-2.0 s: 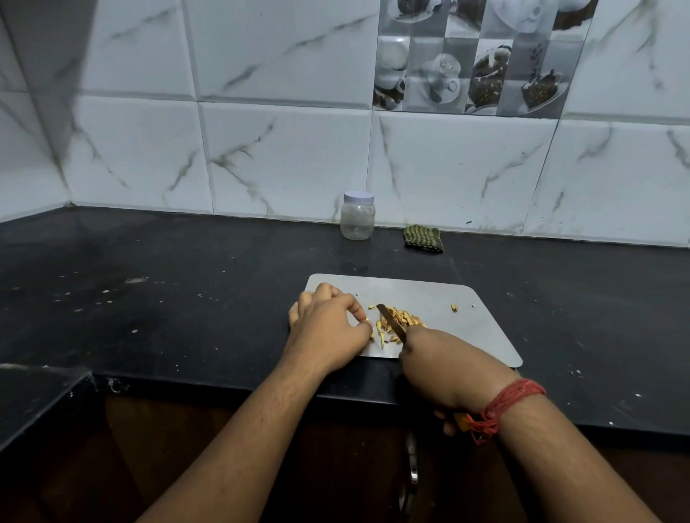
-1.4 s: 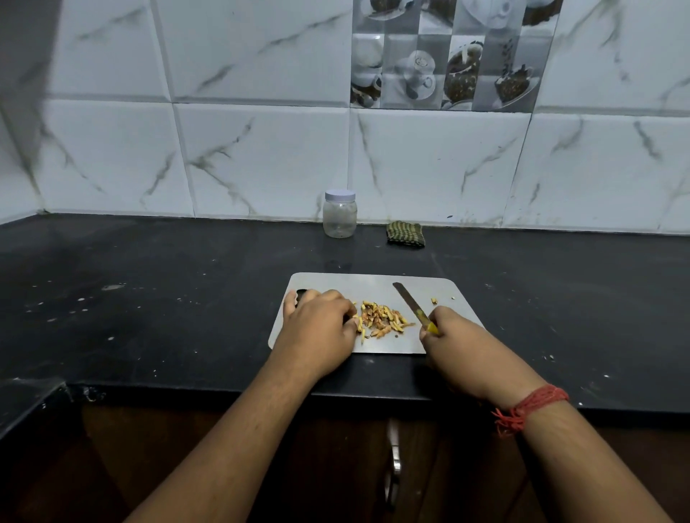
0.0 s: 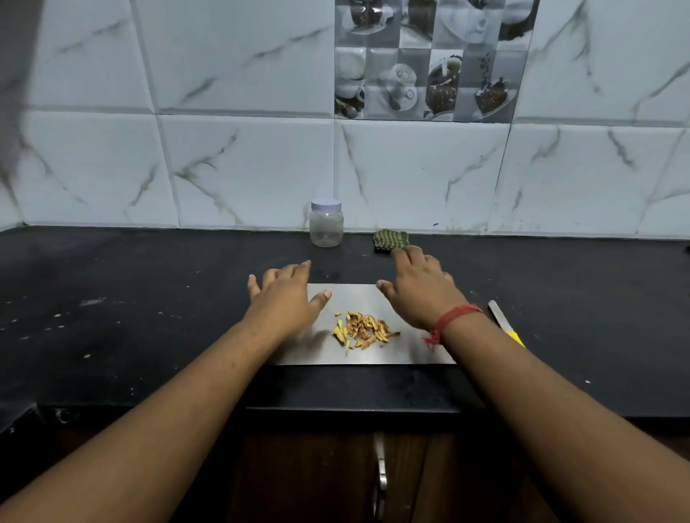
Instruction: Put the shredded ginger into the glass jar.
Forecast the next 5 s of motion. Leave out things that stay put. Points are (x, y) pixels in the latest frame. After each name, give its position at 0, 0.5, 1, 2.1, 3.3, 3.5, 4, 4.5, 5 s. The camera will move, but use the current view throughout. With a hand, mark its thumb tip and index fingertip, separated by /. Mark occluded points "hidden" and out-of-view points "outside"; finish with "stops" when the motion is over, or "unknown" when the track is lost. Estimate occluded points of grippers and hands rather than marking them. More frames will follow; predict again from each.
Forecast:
clear glass jar: (326, 228) (326, 228) (326, 224) (299, 281) (310, 273) (311, 272) (312, 273) (312, 272) (295, 261)
pale lavender jar lid: (326, 204) (326, 204) (326, 201) (298, 244) (316, 241) (317, 243) (320, 241) (324, 238) (352, 257)
left hand: (328, 286)/(306, 254) (322, 240)/(297, 219) (324, 226)/(309, 212) (315, 292)/(292, 248) (325, 293)/(309, 242) (327, 294)/(308, 241) (326, 294)/(309, 241) (327, 295)/(311, 242) (315, 277)/(287, 237)
right hand: (379, 276)/(395, 250) (352, 235)/(364, 218) (338, 229)/(342, 222) (331, 240)/(324, 244) (307, 242)/(308, 227) (320, 250)/(306, 220) (309, 247)/(309, 220) (327, 252)/(310, 220) (338, 249)/(357, 242)

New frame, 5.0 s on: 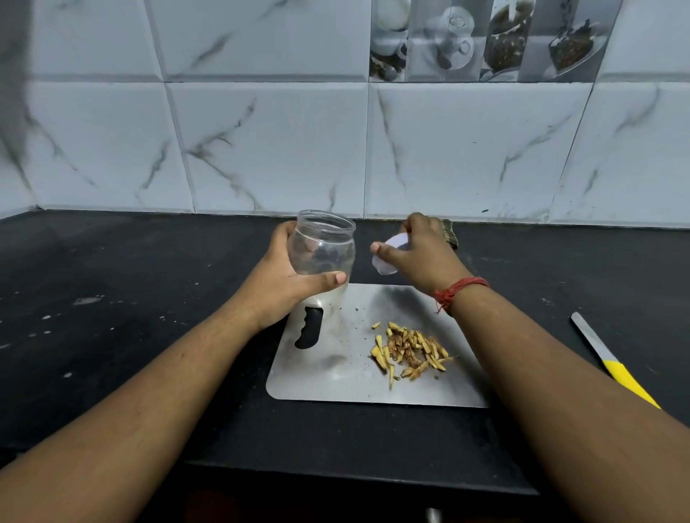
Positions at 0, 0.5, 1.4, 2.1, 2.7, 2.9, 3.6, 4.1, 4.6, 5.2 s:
clear glass jar: (321, 259) (323, 265) (316, 268) (324, 274) (335, 279) stops
pale lavender jar lid: (392, 252) (406, 279) stops
bunch of thin ginger strips: (410, 352) (410, 352) (405, 352) (400, 254) (334, 272) (339, 312) stops
left hand: (348, 280)/(312, 227) (342, 284)/(312, 231) (328, 289)/(312, 236) (340, 295)/(322, 238) (350, 300)/(332, 237) (346, 302)/(329, 241) (342, 297)/(328, 240) (344, 300)/(330, 239) stops
right hand: (374, 242)/(398, 234) (390, 263)/(410, 258) (400, 353)/(391, 335) (396, 266)/(391, 254) (334, 232)/(321, 236) (349, 215)/(339, 216) (421, 368)/(410, 314) (385, 365)/(380, 316) (392, 339)/(367, 342) (332, 219)/(316, 221)

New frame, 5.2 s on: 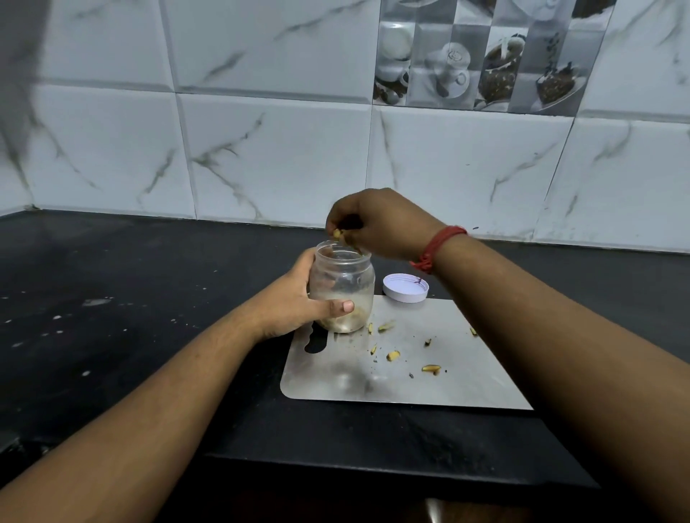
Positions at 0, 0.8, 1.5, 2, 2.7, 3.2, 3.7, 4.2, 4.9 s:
right hand: (345, 233)/(329, 234) (392, 322)/(372, 335) (458, 394)/(435, 355) (415, 333)/(385, 330) (406, 363)/(375, 330) (397, 348)/(388, 354) (400, 341)/(391, 342) (351, 238)/(335, 239) (387, 351)/(388, 352)

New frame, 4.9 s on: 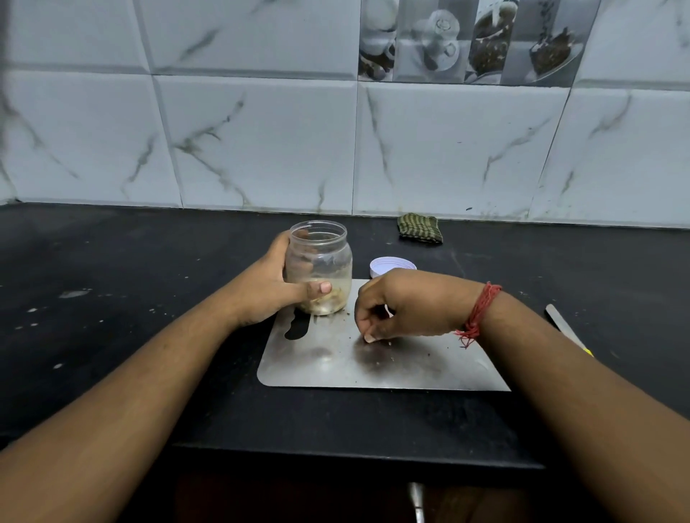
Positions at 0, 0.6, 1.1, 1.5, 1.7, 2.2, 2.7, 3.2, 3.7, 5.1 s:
clear glass jar: (319, 269) (318, 269) (319, 268) (319, 267) (320, 268) (322, 275) (328, 277) (330, 281) (336, 285) (347, 279)
pale lavender jar lid: (392, 266) (392, 266) (384, 268) (396, 209) (363, 198) (331, 230) (339, 240) (335, 235) (338, 236) (357, 240)
left hand: (335, 288)/(314, 234) (332, 287)/(315, 229) (331, 289)/(315, 232) (332, 288)/(314, 229) (333, 289)/(318, 229) (334, 294)/(323, 232) (338, 297)/(334, 232) (348, 293)/(334, 236) (361, 295)/(354, 249) (365, 300)/(344, 228)
right hand: (368, 335)/(369, 336) (326, 223)/(321, 222) (374, 280)/(389, 263) (386, 188)/(400, 188) (369, 187)/(394, 192) (327, 243)/(333, 226) (346, 258)/(316, 212) (314, 240)/(353, 233) (307, 234)/(339, 226) (339, 251)/(335, 214)

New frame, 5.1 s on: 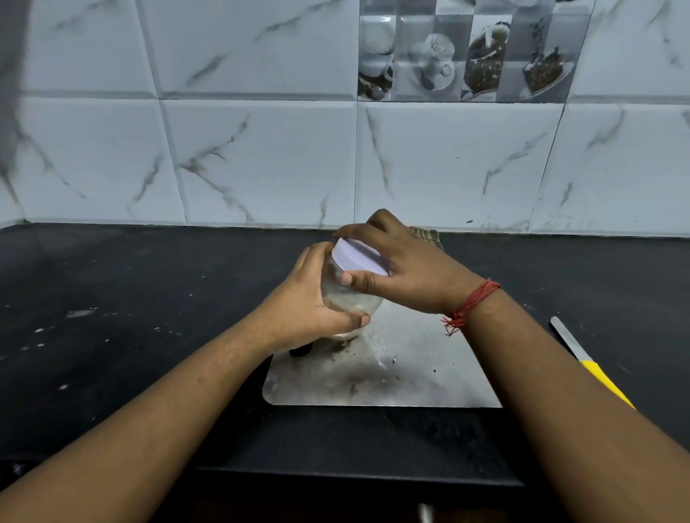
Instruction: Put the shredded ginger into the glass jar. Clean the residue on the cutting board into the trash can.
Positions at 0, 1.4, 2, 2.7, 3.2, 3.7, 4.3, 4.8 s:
yellow-handled knife: (591, 368) (591, 368) (591, 368) (554, 333) (538, 339) (596, 342) hidden hidden
clear glass jar: (350, 295) (304, 254) (302, 249) (302, 249) (302, 249) (302, 249) (302, 249) hidden
pale lavender jar lid: (360, 257) (304, 222) (301, 219) (301, 219) (301, 219) (301, 219) (301, 219) hidden
steel cutting board: (390, 349) (390, 349) (390, 349) (400, 346) (399, 333) (422, 341) outside outside
left hand: (369, 315)/(347, 244) (312, 248)/(267, 229) (309, 324)/(292, 311) (282, 318)/(286, 324) (285, 309)/(294, 314) (312, 330)/(312, 328) (650, 428)/(659, 418) outside
right hand: (343, 267)/(338, 231) (345, 282)/(352, 241) (551, 339)/(564, 331) (560, 357)/(542, 351) (549, 366)/(528, 349) (577, 355)/(565, 354) outside unknown

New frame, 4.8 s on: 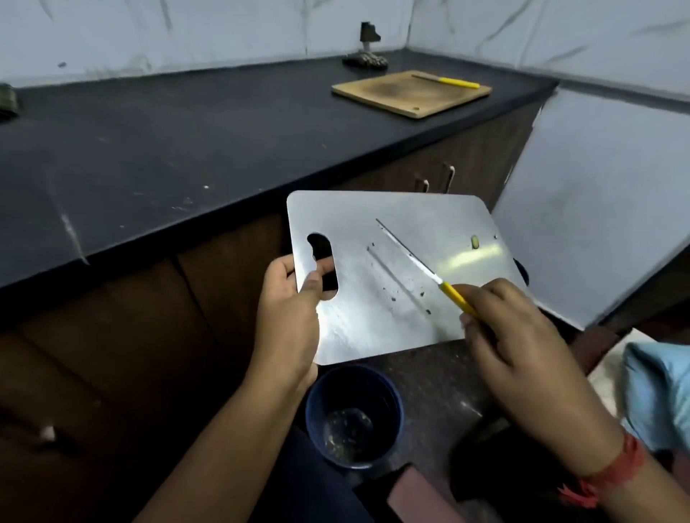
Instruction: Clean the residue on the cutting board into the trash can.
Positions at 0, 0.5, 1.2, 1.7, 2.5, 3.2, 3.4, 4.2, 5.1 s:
yellow-handled knife: (446, 288) (452, 384) (427, 359) (448, 375) (396, 399) (366, 422) (365, 422) (374, 448) (362, 447)
steel cutting board: (404, 271) (400, 349) (362, 377) (368, 378) (344, 416) (327, 422) (327, 423) (332, 420) (334, 418)
left hand: (310, 269)/(314, 261) (331, 364)/(333, 353) (311, 394)/(315, 375) (315, 400)/(318, 376) (286, 414)/(292, 401) (295, 419)/(294, 400) (297, 417)/(295, 400) stops
right hand: (462, 319)/(443, 293) (467, 404)/(448, 385) (431, 374)/(423, 365) (453, 387)/(447, 378) (406, 409)/(399, 403) (376, 439)/(374, 440) (375, 440)/(373, 439) (382, 463)/(383, 460) (373, 460)/(372, 459)

